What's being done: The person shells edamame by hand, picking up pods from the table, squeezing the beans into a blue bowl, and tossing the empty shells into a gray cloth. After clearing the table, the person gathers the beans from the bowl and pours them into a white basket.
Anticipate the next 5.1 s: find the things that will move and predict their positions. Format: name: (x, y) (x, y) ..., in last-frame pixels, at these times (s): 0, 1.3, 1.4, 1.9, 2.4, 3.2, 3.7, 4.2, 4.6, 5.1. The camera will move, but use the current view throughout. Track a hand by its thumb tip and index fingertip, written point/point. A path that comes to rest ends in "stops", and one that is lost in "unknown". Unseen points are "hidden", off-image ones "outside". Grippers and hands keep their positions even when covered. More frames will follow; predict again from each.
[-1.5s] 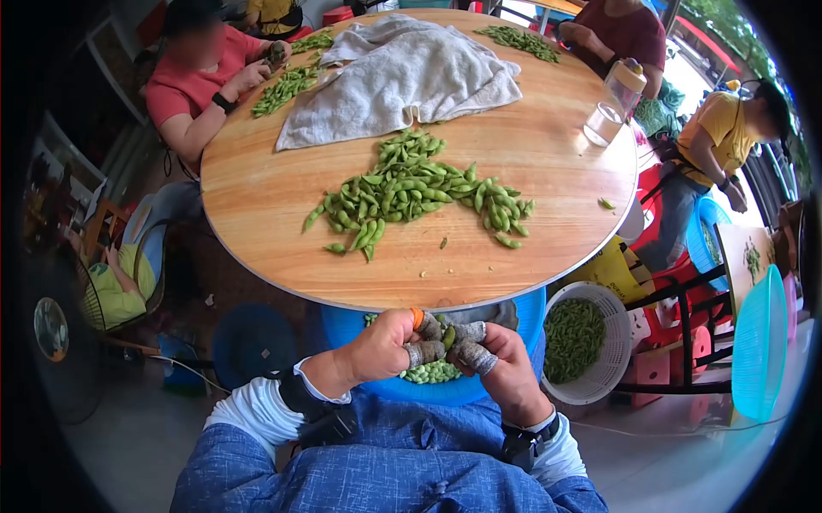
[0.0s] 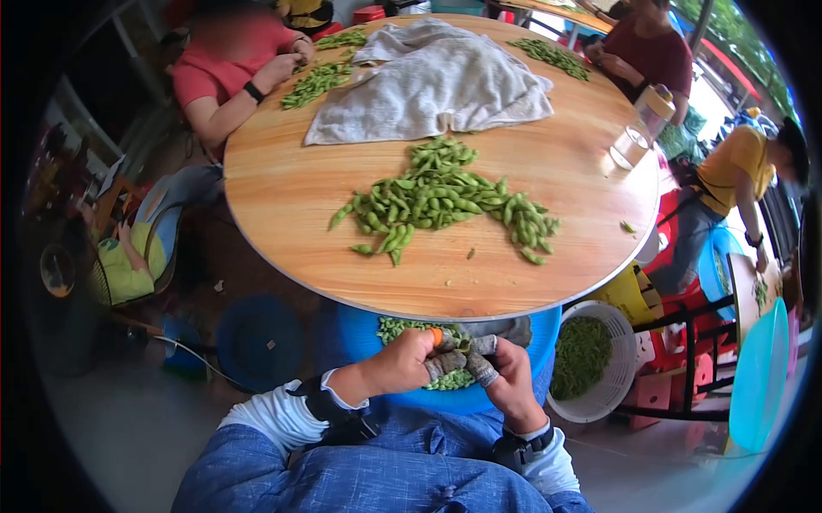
green edamame pod: (361, 249) (476, 326) (485, 332) (458, 335) (465, 352) (465, 358) (464, 359) hidden hidden hidden
left hand: (459, 357)/(464, 355) (475, 329)/(481, 322) (474, 328)/(481, 321) (457, 345)/(456, 354) (434, 368)/(439, 357) (437, 370)/(449, 357) (436, 372)/(443, 366) (449, 360)/(449, 360) (438, 350)/(442, 354) (428, 357)/(441, 348)
right hand: (468, 361)/(462, 349) (467, 349)/(464, 325) (473, 351)/(473, 329) (475, 351)/(477, 328) (474, 365)/(465, 354) (476, 369)/(465, 360) (471, 365)/(464, 359) (463, 366)/(457, 358) (458, 370)/(462, 366) (471, 358)/(471, 354)

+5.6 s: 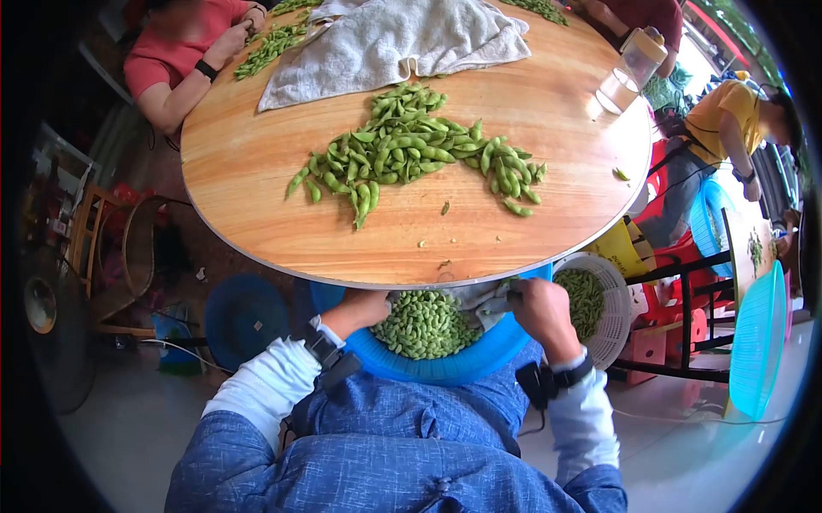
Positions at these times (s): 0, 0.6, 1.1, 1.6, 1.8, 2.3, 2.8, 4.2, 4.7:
left hand: (387, 299)/(390, 289) (391, 282)/(393, 269) (394, 282)/(396, 268) (371, 319)/(364, 321) (377, 321)/(373, 322) (389, 335)/(388, 334) (384, 340)/(381, 342) (296, 264)/(296, 252) (291, 176)/(292, 169)
right hand: (519, 300)/(520, 286) (509, 266)/(502, 250) (510, 305)/(508, 298) (439, 281)/(431, 261) (453, 280)/(454, 262) (433, 283)/(428, 261) (445, 310)/(442, 304) (475, 315)/(478, 311) (496, 325)/(495, 318)

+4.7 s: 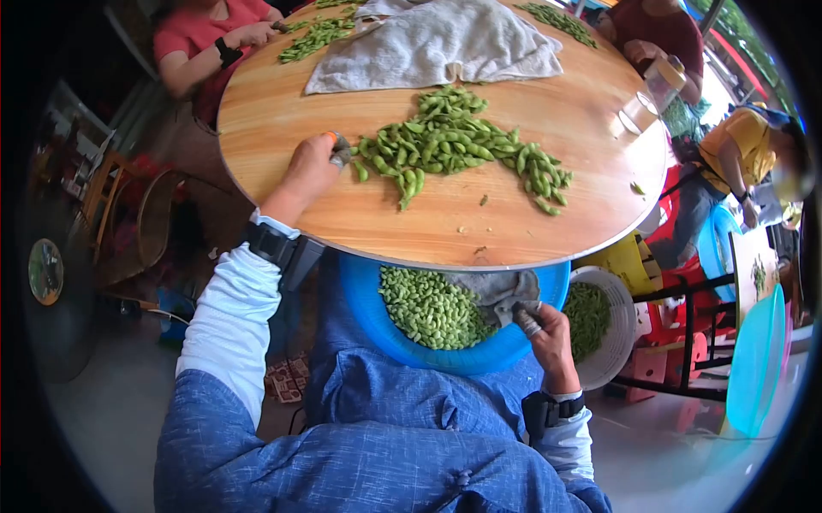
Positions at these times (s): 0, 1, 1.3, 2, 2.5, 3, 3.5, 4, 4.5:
long green edamame pod: (348, 153) hidden hidden (472, 314) (467, 307) (465, 306) (463, 309) (514, 304) hidden
left hand: (338, 156)/(340, 149) (441, 298)/(453, 302) (450, 301)/(453, 302) (467, 322)/(459, 324) (463, 321)/(459, 316) (457, 313)/(456, 315) (447, 316)/(448, 316) (440, 326)/(443, 299) (365, 186)/(359, 181)
right hand: (518, 315)/(517, 309) (468, 319)/(470, 301) (476, 324)/(476, 300) (484, 328)/(474, 322) (474, 321)/(468, 310) (475, 320)/(465, 306) (466, 320)/(457, 312) (527, 300)/(522, 301) (528, 312)/(523, 304)

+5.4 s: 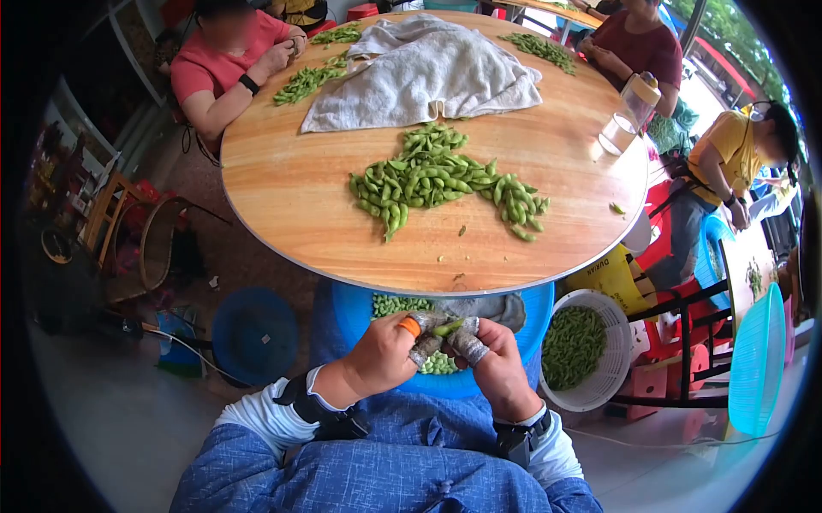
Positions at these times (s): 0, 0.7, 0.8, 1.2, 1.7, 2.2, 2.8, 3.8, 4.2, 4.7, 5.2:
short green edamame pod: (446, 328) (445, 327) (445, 328) (439, 331) (439, 333) (480, 332) hidden hidden hidden hidden hidden
green edamame pod: hidden hidden hidden hidden hidden hidden (369, 225) (444, 329) (447, 318) (440, 310) (440, 308)
left hand: (425, 344)/(431, 322) (416, 347)/(426, 333) (416, 350)/(431, 327) (429, 340)/(437, 326) (423, 341)/(426, 330) (433, 348)/(430, 326) (376, 224)/(374, 226) (438, 329)/(430, 342) (429, 338)/(429, 318) (427, 313)/(439, 318) (448, 315)/(460, 306)
right hand: (455, 338)/(444, 334) (446, 337)/(438, 329) (446, 338)/(438, 330) (445, 337)/(439, 331) (441, 345)/(440, 344) (492, 328)/(487, 327) (508, 323)/(500, 314) (459, 332)/(449, 325) (457, 321)/(450, 311) (454, 323)/(444, 310) (450, 318)/(446, 303)

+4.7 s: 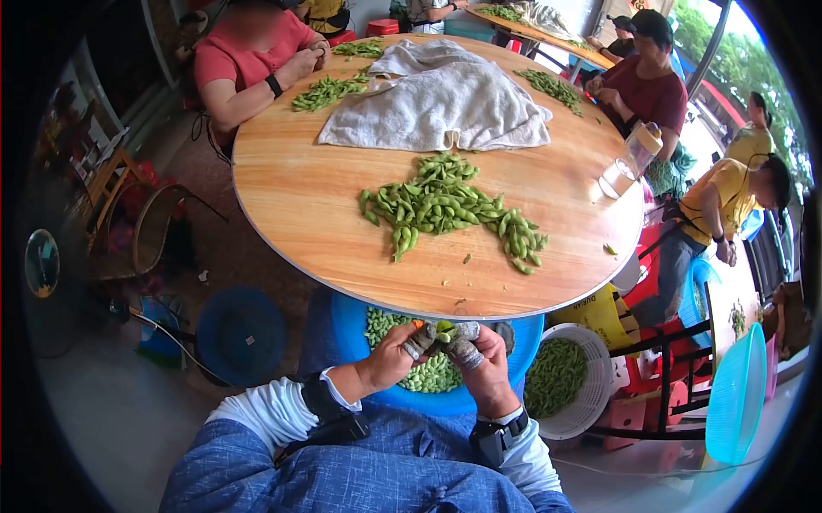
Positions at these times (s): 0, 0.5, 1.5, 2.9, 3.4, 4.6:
green edamame pod: (444, 331) (445, 329) (575, 341) hidden hidden hidden
green edamame pod: hidden hidden hidden (454, 328) (455, 305) (450, 337)
left hand: (432, 332)/(441, 338) (454, 336)/(464, 329) (394, 276)/(405, 266) (449, 341)/(453, 331) (447, 320)/(444, 301) (445, 330)/(456, 329)
right hand: (457, 344)/(448, 331) (454, 338)/(450, 325) (578, 352)/(575, 347) (469, 332)/(464, 312) (474, 316)/(462, 307) (466, 345)/(458, 328)

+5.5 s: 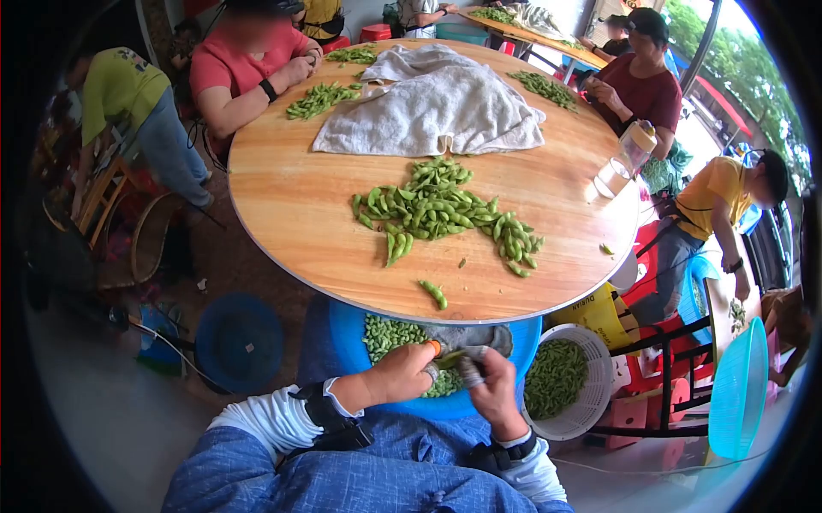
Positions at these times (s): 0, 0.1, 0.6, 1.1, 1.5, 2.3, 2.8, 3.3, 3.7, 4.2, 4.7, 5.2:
green edamame pod: (450, 359) (503, 346) hidden hidden hidden hidden hidden hidden hidden hidden hidden hidden
curved green edamame pod: (434, 294) (434, 294) (449, 316) (454, 347) (453, 356) (456, 348) (452, 356) (451, 349) (461, 348) (453, 344) (445, 342) (527, 340)
left hand: (434, 364)/(443, 355) (437, 352)/(442, 337) (441, 317)/(446, 311) (442, 358)/(454, 356) (439, 364)/(443, 364) (442, 355)/(446, 355) (440, 344)/(453, 351) (454, 360)/(464, 352) (444, 358)/(452, 345) (435, 346)/(451, 343) (435, 348)/(448, 350) (431, 370)/(442, 357)
right hand: (466, 360)/(465, 355) (519, 348)/(515, 346) (494, 341)/(483, 330) (477, 347)/(465, 341) (472, 357)/(464, 353) (471, 357)/(458, 347) (474, 355)/(462, 346) (463, 357)/(453, 348) (477, 349)/(469, 340) (452, 360)/(450, 343) (452, 354)/(446, 344) (527, 345)/(536, 328)

